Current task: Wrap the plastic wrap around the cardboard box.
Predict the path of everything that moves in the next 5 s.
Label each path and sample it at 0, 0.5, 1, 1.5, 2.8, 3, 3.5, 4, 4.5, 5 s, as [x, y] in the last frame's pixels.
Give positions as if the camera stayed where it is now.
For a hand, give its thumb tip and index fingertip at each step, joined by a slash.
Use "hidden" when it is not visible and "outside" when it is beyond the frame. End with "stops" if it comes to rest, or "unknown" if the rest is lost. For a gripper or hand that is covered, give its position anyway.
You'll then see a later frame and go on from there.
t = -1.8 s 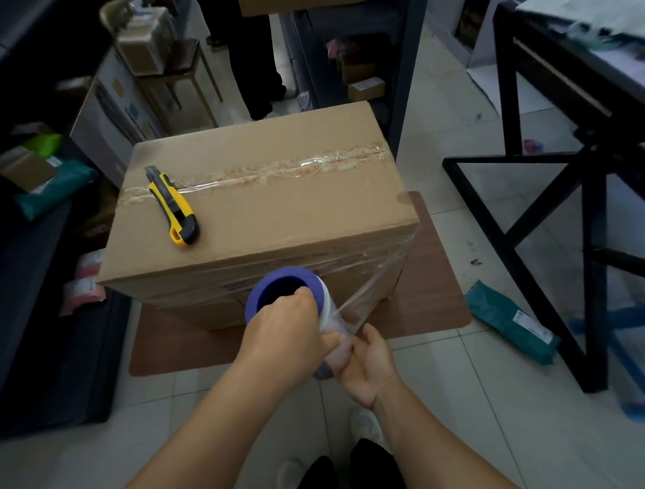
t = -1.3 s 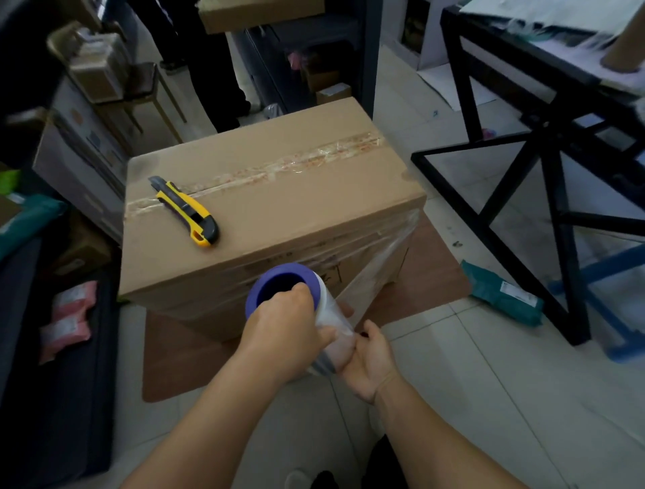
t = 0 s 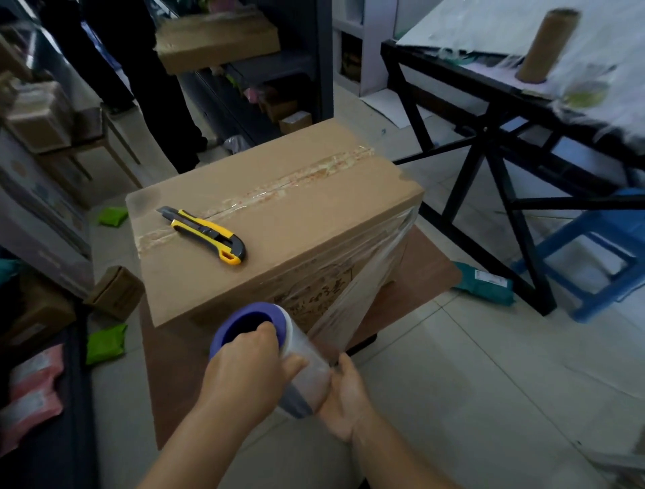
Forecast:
plastic wrap roll with purple core: [274, 356] [230, 376] [193, 399] [174, 394] [155, 378] [153, 376] [160, 370] [160, 353] [149, 341] [166, 319]
left hand: [308, 347]/[278, 352] [256, 383]/[226, 381] [212, 411]/[173, 413] [188, 401]/[156, 398] [150, 403]/[131, 380] [149, 402]/[132, 375] [155, 392]/[143, 365] [152, 372]/[141, 348] [135, 368]/[137, 333] [139, 335]/[154, 312]
right hand: [340, 352]/[301, 360] [308, 373]/[261, 378] [278, 389]/[230, 401] [261, 389]/[215, 398] [233, 407]/[193, 389] [229, 408]/[192, 388] [230, 405]/[197, 383] [222, 389]/[196, 367] [201, 386]/[176, 363] [193, 364]/[183, 347]

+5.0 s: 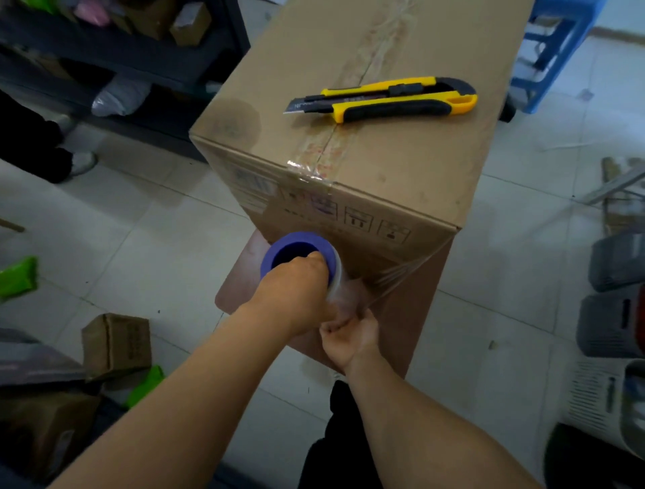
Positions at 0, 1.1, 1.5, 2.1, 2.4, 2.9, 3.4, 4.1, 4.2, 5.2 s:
plastic wrap roll with purple core: [313, 279] [318, 273] [317, 273] [265, 264] [254, 255] [230, 232] [226, 217] [227, 202] [228, 200] [237, 173]
left hand: [333, 300]/[321, 270] [300, 304]/[314, 274] [294, 288]/[316, 272] [237, 292]/[252, 262] [223, 281]/[244, 254] [189, 246]/[217, 227] [181, 226]/[207, 209] [191, 211]/[211, 194] [192, 209]/[212, 191] [187, 177]/[216, 165]
right hand: [356, 308]/[339, 299] [351, 327]/[341, 303] [341, 341]/[327, 309] [293, 328]/[279, 300] [277, 317]/[272, 290] [246, 292]/[250, 270] [238, 276]/[243, 254] [241, 260]/[245, 237] [241, 259]/[246, 237] [235, 234]/[239, 206]

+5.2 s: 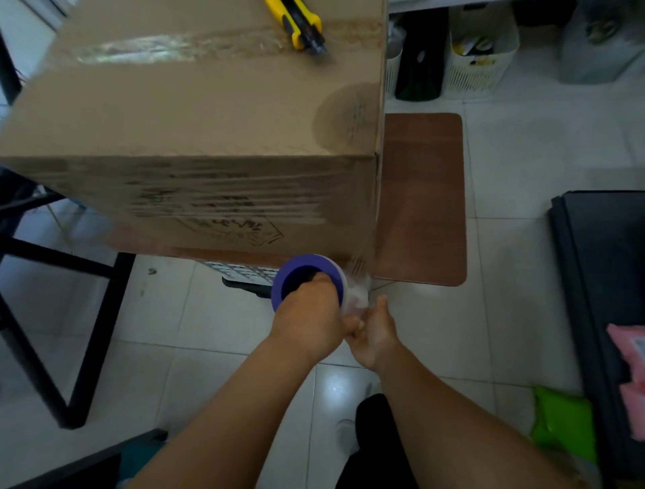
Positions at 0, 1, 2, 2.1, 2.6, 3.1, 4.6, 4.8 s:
plastic wrap roll with purple core: [319, 291] [305, 283] [234, 285] [225, 284] [189, 278] [155, 276] [93, 244] [95, 245]
left hand: [360, 314]/[329, 290] [312, 326]/[306, 287] [205, 327]/[219, 289] [195, 326]/[209, 290] [153, 314]/[171, 280] [114, 308]/[133, 278] [53, 263]/[71, 242] [51, 264]/[71, 243]
right hand: [381, 294]/[347, 301] [358, 319]/[332, 308] [279, 339]/[253, 328] [271, 337]/[243, 332] [230, 332]/[202, 321] [195, 331]/[162, 329] [134, 291]/[103, 283] [134, 289]/[109, 277]

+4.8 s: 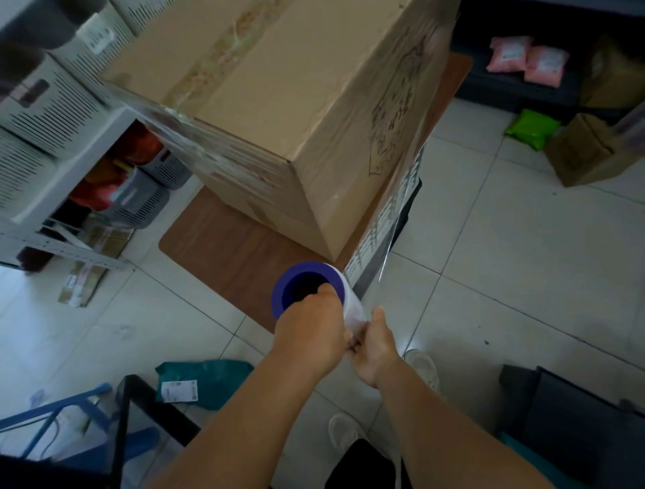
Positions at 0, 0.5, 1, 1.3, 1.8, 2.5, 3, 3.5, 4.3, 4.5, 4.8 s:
plastic wrap roll with purple core: [321, 302] [302, 299] [285, 302] [274, 298] [257, 280] [250, 272] [250, 267] [243, 252] [220, 233] [212, 226] [199, 213]
left hand: [346, 322]/[328, 294] [326, 313]/[310, 291] [310, 310]/[288, 298] [299, 305]/[276, 296] [275, 295]/[256, 278] [257, 295]/[244, 271] [243, 295]/[241, 267] [220, 281]/[227, 255] [184, 260]/[202, 235] [171, 249]/[193, 228] [157, 233]/[178, 213]
right hand: [373, 306]/[352, 322] [359, 304]/[334, 322] [346, 308]/[323, 326] [336, 305]/[312, 320] [316, 301]/[280, 300] [306, 303]/[279, 301] [299, 308]/[277, 298] [284, 304]/[267, 285] [249, 295]/[228, 274] [236, 287]/[216, 266] [218, 274]/[203, 249]

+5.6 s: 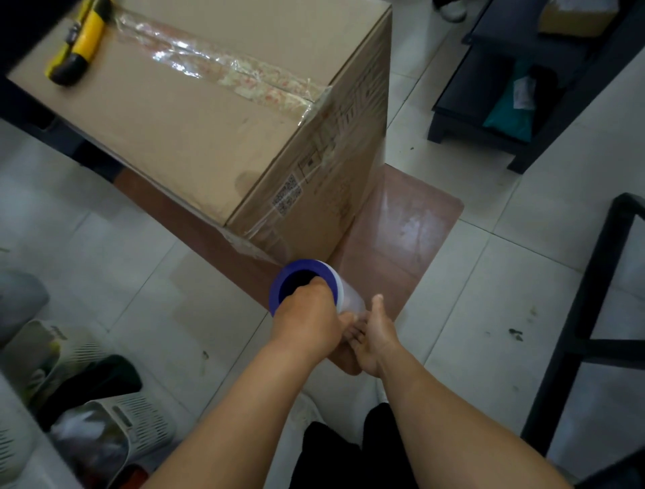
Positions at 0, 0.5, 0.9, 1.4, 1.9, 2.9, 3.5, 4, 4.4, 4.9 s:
plastic wrap roll with purple core: [316, 296] [298, 307] [277, 304] [256, 302] [257, 299] [240, 281] [217, 271] [207, 259] [200, 246] [176, 232]
left hand: [354, 307]/[323, 296] [331, 326]/[304, 310] [302, 327]/[277, 309] [277, 327]/[254, 306] [270, 327]/[250, 299] [235, 325]/[230, 288] [190, 309]/[199, 278] [175, 294]/[186, 264] [162, 273]/[172, 251] [141, 260]/[143, 238]
right hand: [375, 296]/[347, 310] [360, 308]/[325, 318] [341, 314]/[306, 321] [323, 317]/[290, 329] [321, 316]/[283, 318] [289, 319]/[260, 299] [254, 316]/[236, 290] [240, 309]/[222, 283] [220, 304]/[216, 274] [204, 289]/[193, 262]

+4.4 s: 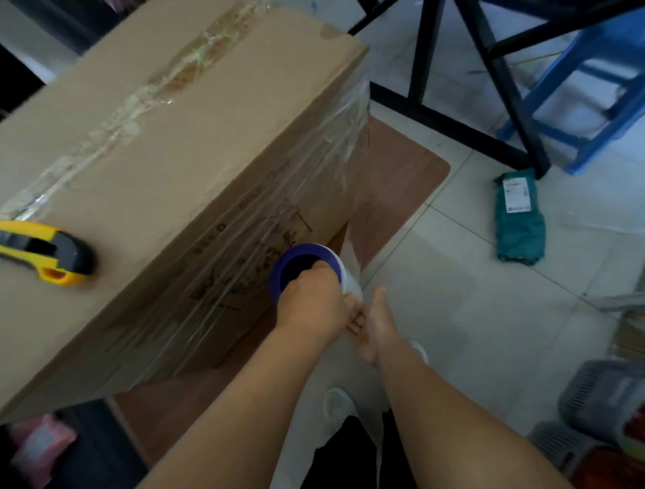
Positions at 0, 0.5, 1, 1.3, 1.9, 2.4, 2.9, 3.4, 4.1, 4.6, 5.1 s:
plastic wrap roll with purple core: [315, 282] [293, 307] [259, 321] [272, 326] [256, 358] [220, 385] [191, 404] [167, 418] [160, 417] [152, 422] [134, 411]
left hand: [353, 288]/[326, 280] [332, 316]/[305, 311] [289, 350]/[266, 331] [297, 358]/[278, 334] [285, 387]/[260, 368] [249, 416]/[220, 390] [204, 441]/[182, 415] [179, 453]/[161, 431] [158, 456]/[137, 440] [149, 475]/[135, 441] [128, 457]/[112, 431]
right hand: [377, 288]/[340, 301] [358, 308]/[323, 321] [324, 334]/[283, 344] [333, 344]/[298, 354] [321, 352]/[289, 362] [293, 373]/[268, 400] [269, 395]/[233, 409] [252, 409]/[213, 433] [239, 412]/[212, 414] [232, 424]/[201, 420] [210, 421]/[185, 412]

